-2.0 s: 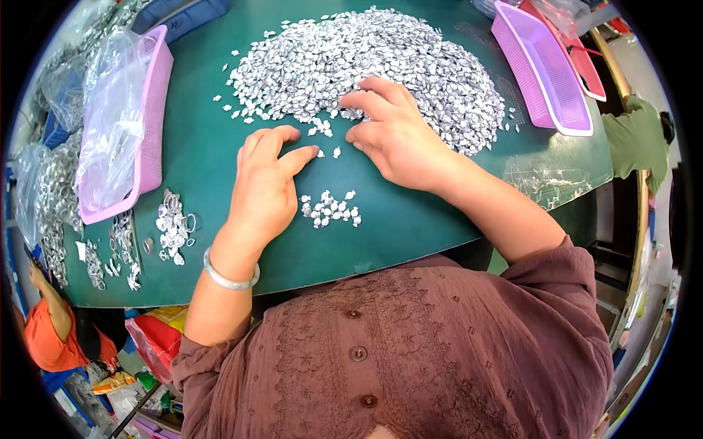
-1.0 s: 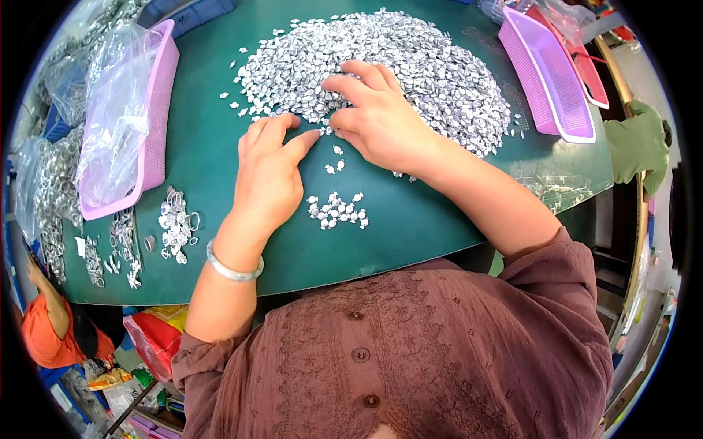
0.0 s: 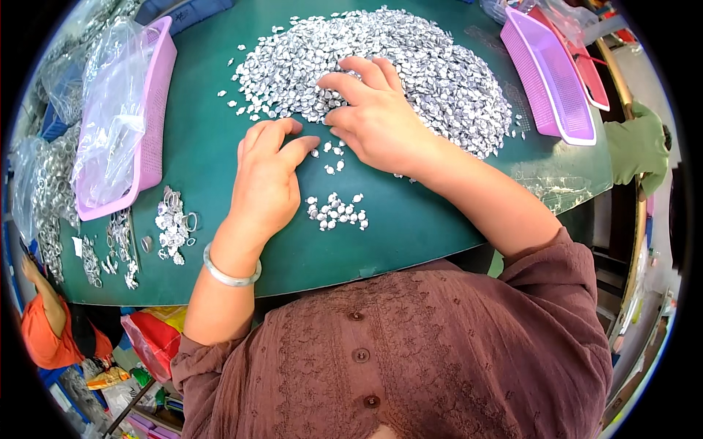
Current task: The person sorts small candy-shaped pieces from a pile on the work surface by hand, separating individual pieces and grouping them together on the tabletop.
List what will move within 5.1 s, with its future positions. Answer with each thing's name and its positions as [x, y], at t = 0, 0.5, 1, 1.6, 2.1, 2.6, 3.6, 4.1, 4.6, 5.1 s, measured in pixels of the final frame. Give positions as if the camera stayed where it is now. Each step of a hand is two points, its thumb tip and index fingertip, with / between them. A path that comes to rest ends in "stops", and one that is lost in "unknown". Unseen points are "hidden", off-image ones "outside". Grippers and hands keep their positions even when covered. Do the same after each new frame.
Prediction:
left hand: [282, 162]/[310, 143] [277, 161]/[306, 145] [273, 161]/[299, 143] [271, 163]/[298, 144] [278, 165]/[308, 149] [280, 164]/[305, 156] [278, 166]/[306, 158] [280, 166]/[308, 161] [280, 158]/[315, 142] [298, 190]/[332, 176]
right hand: [339, 130]/[337, 124] [349, 127]/[343, 124] [341, 136]/[334, 136] [352, 129]/[343, 128] [364, 148]/[360, 148] [361, 150]/[353, 148] [370, 156]/[343, 156] [369, 193]/[340, 194] [398, 183]/[373, 181] [423, 165]/[415, 158]

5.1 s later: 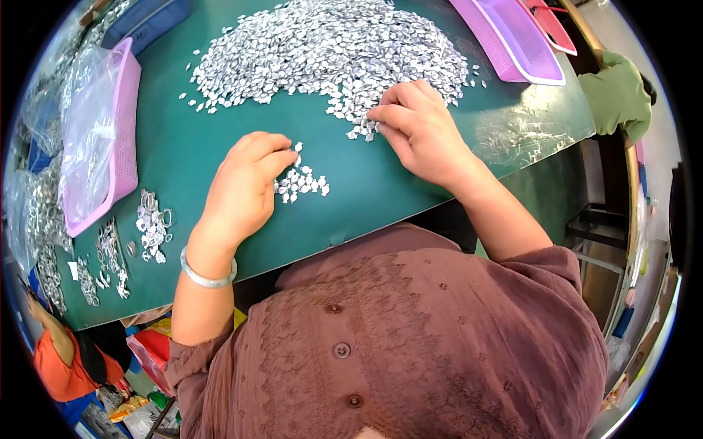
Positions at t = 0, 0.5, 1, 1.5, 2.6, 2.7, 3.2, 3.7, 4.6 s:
left hand: [261, 172]/[292, 153] [276, 176]/[300, 161] [291, 173]/[322, 153] [305, 171]/[336, 155] [312, 165]/[347, 143] [313, 166]/[348, 143] [316, 155]/[347, 135] [318, 152]/[349, 132] [307, 163]/[339, 145]
right hand: [382, 127]/[371, 122] [352, 150]/[351, 146] [380, 147]/[372, 141] [368, 156]/[370, 151] [389, 153]/[378, 149] [388, 155]/[376, 152] [377, 138]/[375, 134] [364, 131]/[367, 128] [378, 132]/[373, 133]

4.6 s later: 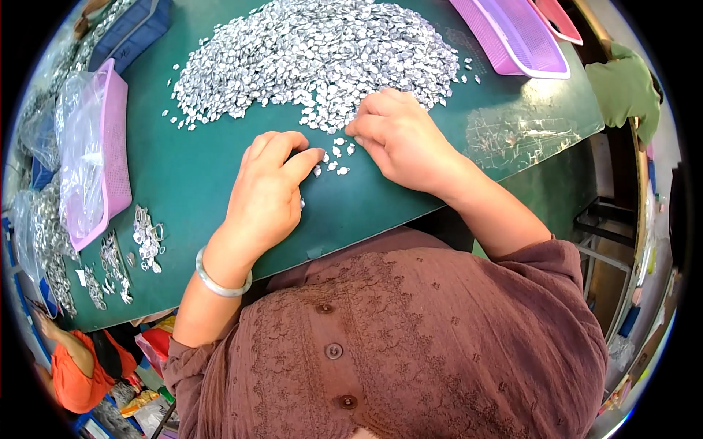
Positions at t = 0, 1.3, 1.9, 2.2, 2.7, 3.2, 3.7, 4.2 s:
left hand: [284, 175]/[317, 155] [306, 157]/[313, 164] [305, 164]/[311, 161] [305, 163]/[311, 161] [302, 160]/[309, 162] [304, 163]/[312, 160] [309, 165]/[311, 167] [321, 198]/[316, 192]
right hand: [357, 138]/[353, 139] [321, 158]/[316, 155] [319, 158]/[319, 156] [318, 160]/[320, 156] [317, 164]/[321, 160] [318, 164]/[324, 161] [325, 164]/[329, 160] [365, 150]/[362, 144]

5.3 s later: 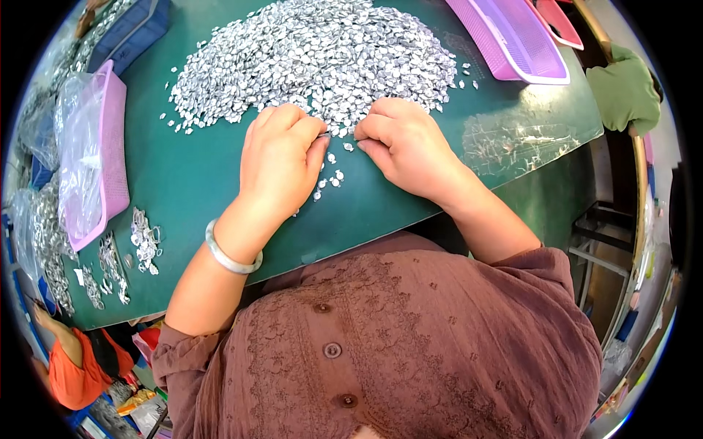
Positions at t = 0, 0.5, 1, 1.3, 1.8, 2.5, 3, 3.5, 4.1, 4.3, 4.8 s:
left hand: [319, 141]/[321, 131] [321, 141]/[323, 136] [317, 149]/[322, 145] [301, 152]/[312, 145] [295, 165]/[322, 158] [284, 157]/[309, 145] [296, 163]/[326, 151] [307, 174]/[336, 168] [294, 165]/[322, 159] [294, 164]/[322, 158] [306, 169]/[337, 162]
right hand: [360, 146]/[364, 142] [358, 150]/[359, 147] [366, 150]/[364, 150] [371, 147]/[363, 146] [361, 149]/[350, 143] [359, 145]/[348, 144] [363, 160]/[353, 159] [368, 143]/[359, 139] [349, 150]/[350, 151] [367, 148]/[364, 146] [373, 148]/[364, 143]

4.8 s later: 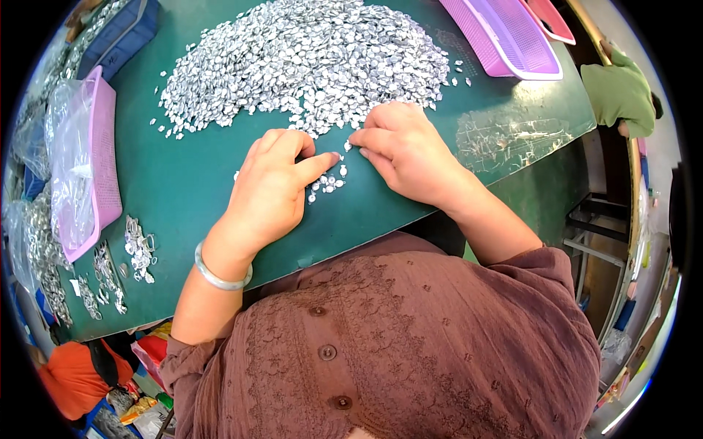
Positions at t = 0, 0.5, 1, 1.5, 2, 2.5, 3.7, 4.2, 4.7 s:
left hand: [298, 172]/[330, 163] [304, 175]/[335, 166] [284, 161]/[317, 140] [283, 157]/[314, 137] [271, 155]/[298, 139] [276, 159]/[304, 140] [270, 160]/[301, 139] [261, 165]/[292, 151] [252, 160]/[275, 151]
right hand: [365, 148]/[356, 143] [370, 149]/[359, 148] [364, 138]/[347, 133] [365, 141]/[348, 140] [334, 138]/[331, 135] [345, 138]/[338, 137] [342, 159]/[326, 153] [330, 140]/[328, 142] [310, 150]/[305, 149]

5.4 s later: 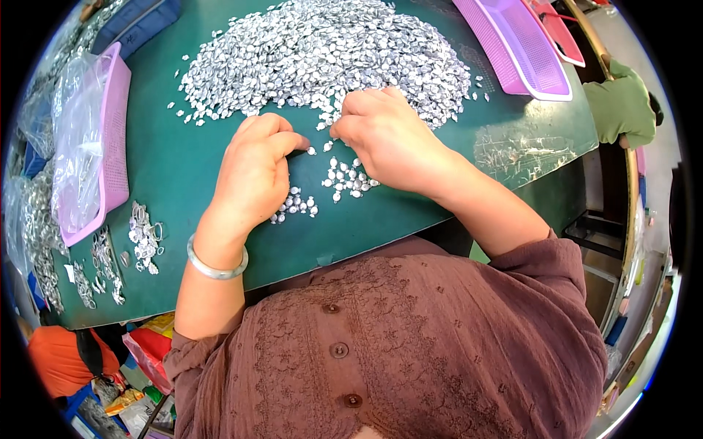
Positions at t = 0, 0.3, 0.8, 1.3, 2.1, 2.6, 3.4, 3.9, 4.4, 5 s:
small silver candy-shaped piece: [311, 150] [311, 150] [311, 150] [310, 151] [277, 144] [274, 152] [264, 153] [261, 155] [247, 156] [248, 178]
small silver candy-shaped piece: [327, 146] [327, 148] [327, 151] [315, 149] [292, 144] [287, 150] [281, 151] [279, 155] [303, 145] [313, 168]
left hand: [274, 154]/[303, 145] [272, 152]/[298, 144] [282, 149]/[301, 141] [298, 151]/[301, 143] [272, 149]/[271, 129] [269, 159]/[262, 131] [259, 159]/[256, 132] [256, 161]/[253, 133] [242, 158]/[245, 145] [237, 168]/[244, 160]
right hand: [355, 139]/[340, 139] [356, 150]/[341, 152] [345, 148]/[338, 151] [334, 146]/[330, 144] [292, 147]/[286, 139] [287, 156]/[281, 143] [283, 156]/[276, 139] [282, 157]/[273, 139] [307, 148]/[299, 141] [321, 163]/[312, 158]

